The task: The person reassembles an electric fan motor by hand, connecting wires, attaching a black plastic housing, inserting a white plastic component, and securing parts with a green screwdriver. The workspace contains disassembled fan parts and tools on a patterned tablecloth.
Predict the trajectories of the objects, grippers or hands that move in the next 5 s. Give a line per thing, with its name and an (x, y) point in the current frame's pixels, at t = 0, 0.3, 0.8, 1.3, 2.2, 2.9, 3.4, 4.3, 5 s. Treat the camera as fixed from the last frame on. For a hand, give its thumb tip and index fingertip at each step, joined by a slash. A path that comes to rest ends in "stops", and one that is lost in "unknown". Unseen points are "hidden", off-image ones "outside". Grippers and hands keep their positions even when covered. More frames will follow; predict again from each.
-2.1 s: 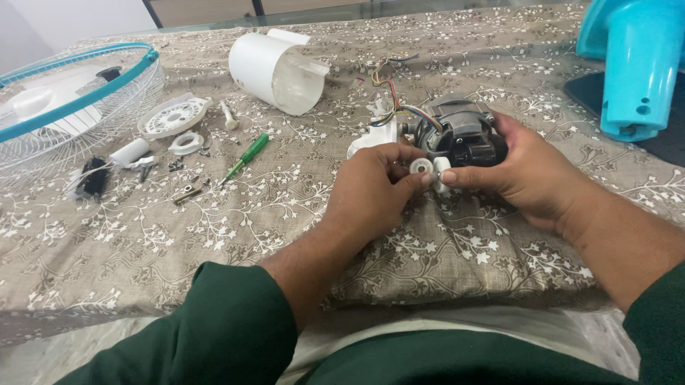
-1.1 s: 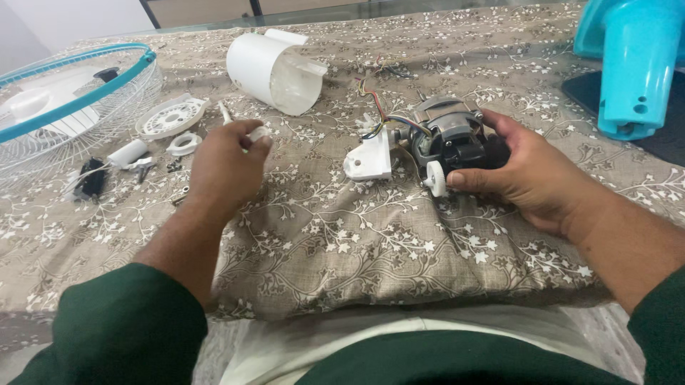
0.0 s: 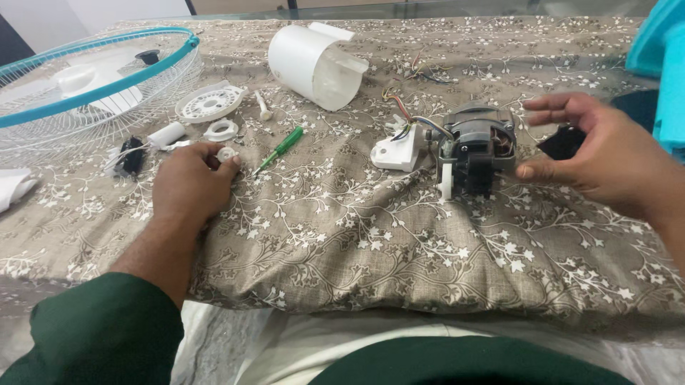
electric fan motor with wires: (475, 148) (474, 146) (455, 123) (444, 128) (453, 133) (453, 133) (462, 130) (454, 131) (454, 131)
small white plastic gear: (227, 155) (227, 154) (226, 154) (224, 146) (412, 123) (410, 116) (419, 120) (412, 127) (412, 127)
black plastic gearbox cover: (561, 142) (561, 142) (561, 142) (561, 142) (561, 142) (561, 142) (561, 142) (443, 146) (325, 180)
left hand: (237, 163)/(220, 153) (233, 163)/(220, 150) (234, 163)/(217, 150) (233, 155)/(217, 144) (403, 131)/(394, 116) (404, 118)/(391, 112) (413, 126)/(389, 133) (355, 164)/(332, 143) (217, 187)/(206, 176)
right hand: (518, 179)/(532, 111) (503, 180)/(490, 108) (464, 149)/(501, 111) (442, 155)/(481, 119) (464, 178)/(483, 172) (460, 179)/(482, 178) (468, 167)/(498, 174) (437, 172)/(429, 137) (324, 197)/(325, 185)

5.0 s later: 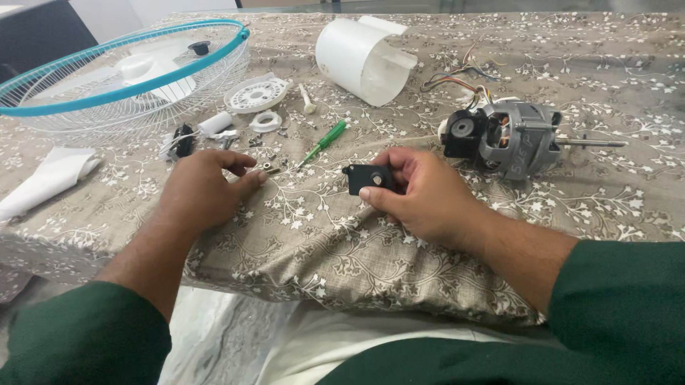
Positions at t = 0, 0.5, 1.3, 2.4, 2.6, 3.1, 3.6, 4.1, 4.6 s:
electric fan motor with wires: (512, 139) (512, 139) (512, 139) (512, 139) (512, 139) (512, 139) (512, 139) (515, 135) (499, 116)
black plastic gearbox cover: (369, 179) (371, 184) (375, 183) (363, 199) (362, 199) (367, 192) stops
small metal screw: hidden hidden hidden hidden (295, 172) (361, 155) (457, 150) (530, 126) (472, 137)
left hand: (261, 178)/(251, 166) (257, 175)/(250, 169) (292, 164)/(287, 160) (290, 171)/(280, 160) (294, 173)/(285, 167) (355, 163)/(355, 177) (446, 153)/(430, 149) (464, 132)/(459, 113) (467, 134)/(460, 106)
right hand: (366, 195)/(368, 182) (372, 202)/(373, 191) (373, 201)/(374, 189) (375, 205)/(380, 188) (375, 206)/(380, 190) (386, 179)/(381, 141) (474, 152)/(463, 149) (551, 120)/(545, 117) (477, 140)/(485, 131)

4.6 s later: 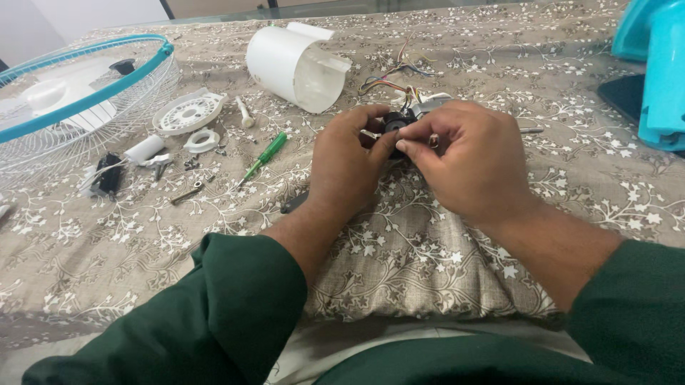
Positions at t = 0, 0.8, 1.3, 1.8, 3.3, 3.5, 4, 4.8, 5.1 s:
electric fan motor with wires: (417, 118) (431, 121) (440, 133) stops
black plastic gearbox cover: (293, 203) (293, 203) (293, 203) (310, 218) (401, 141) (401, 140) (403, 138) (400, 163) (403, 162)
small metal screw: (397, 140) (398, 158) (405, 183) (391, 206) (396, 189) (396, 190) (399, 180) hidden hidden
left hand: (396, 136)/(387, 110) (398, 137)/(386, 108) (392, 141)/(380, 93) (312, 203)/(301, 188) (390, 138)/(369, 120) (388, 138)/(366, 118) (389, 133)/(390, 103) (380, 162)/(371, 156) (383, 174)/(375, 166)
right hand: (402, 142)/(408, 133) (402, 164)/(410, 153) (412, 198)/(411, 184) (400, 216)/(399, 204) (403, 200)/(403, 191) (401, 198)/(402, 189) (406, 188)/(406, 180) (409, 189)/(410, 166) (409, 192)/(410, 163)

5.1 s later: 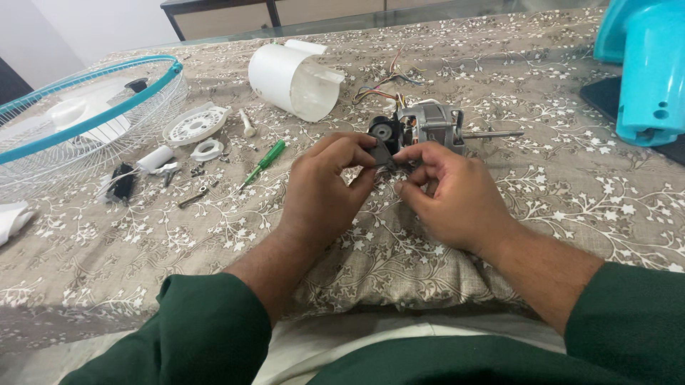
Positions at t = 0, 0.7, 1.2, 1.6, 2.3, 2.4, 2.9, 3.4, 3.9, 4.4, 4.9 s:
electric fan motor with wires: (425, 129) (425, 129) (425, 129) (425, 129) (425, 129) (425, 129) (425, 129) (411, 131) (414, 131) (424, 131) (424, 131)
black plastic gearbox cover: (381, 155) (379, 147) (394, 155) (377, 156) (383, 138) (384, 138) (381, 137) (384, 140) (387, 141) (369, 140) (380, 148)
small metal screw: hidden hidden hidden hidden hidden hidden (389, 181) (406, 129) (411, 135) (417, 156) (397, 161)
left hand: (373, 171)/(365, 164) (369, 154)/(365, 145) (383, 168)/(381, 161) (367, 161)/(357, 137) (378, 139)/(374, 121) (379, 137)/(377, 121) (383, 141)/(367, 104) (388, 137)/(377, 111) (384, 143)/(378, 116) (360, 136)/(359, 130) (378, 159)/(368, 147)
right hand: (399, 188)/(400, 161) (399, 195)/(389, 159) (407, 198)/(396, 151) (402, 196)/(401, 140) (398, 202)/(389, 171) (399, 201)/(394, 181) (397, 190)/(395, 179) (417, 141)/(419, 131) (416, 143)/(420, 133) (421, 165)/(424, 158) (403, 164)/(397, 164)

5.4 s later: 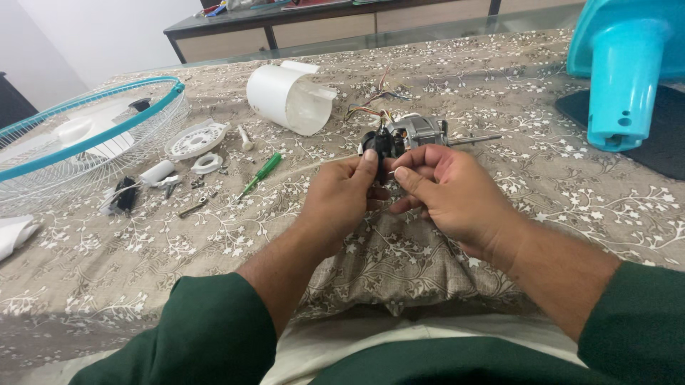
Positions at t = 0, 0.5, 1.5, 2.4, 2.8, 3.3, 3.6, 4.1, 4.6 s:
electric fan motor with wires: (412, 135) (412, 135) (412, 135) (412, 135) (412, 135) (412, 135) (405, 138) (397, 141) (396, 144)
black plastic gearbox cover: (380, 145) (369, 149) (379, 147) (355, 140) (375, 145) stops
small metal screw: (393, 169) (393, 175) (394, 179) (397, 180) (396, 180) (398, 171) (402, 136) (391, 137) (383, 136)
left hand: (374, 155)/(393, 172) (368, 152)/(363, 162) (379, 159)/(372, 122) (363, 150)/(343, 160) (366, 158)/(359, 151) (369, 151)/(362, 136) (369, 151)/(355, 136) (365, 148)/(357, 121) (368, 150)/(362, 135)
right hand: (401, 175)/(394, 170) (396, 178)/(390, 173) (401, 187)/(397, 185) (404, 185)/(401, 183) (405, 186)/(402, 184) (404, 178)/(402, 173) (406, 144)/(412, 137) (397, 144)/(404, 135) (389, 144)/(397, 134)

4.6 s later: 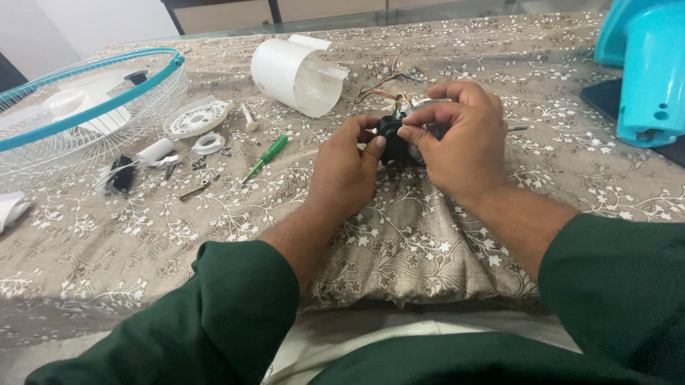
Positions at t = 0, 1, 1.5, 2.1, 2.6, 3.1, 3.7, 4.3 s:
electric fan motor with wires: (412, 134) (417, 138) (419, 139) (434, 138) (436, 128) stops
green screwdriver: (267, 157) (267, 157) (267, 157) (270, 156) (436, 191) (438, 155) (436, 162) (430, 157)
left hand: (381, 139)/(374, 122) (392, 154)/(377, 130) (392, 155)/(376, 128) (259, 170)/(257, 169) (404, 171)/(399, 170) (400, 148)/(393, 122) (403, 149)/(400, 115) (404, 154)/(402, 116)
right hand: (404, 133)/(413, 123) (406, 132)/(420, 114) (412, 132)/(418, 115) (462, 110)/(471, 104) (422, 156)/(409, 181) (442, 173)/(430, 151) (443, 159)/(437, 169) (428, 147)/(420, 156)

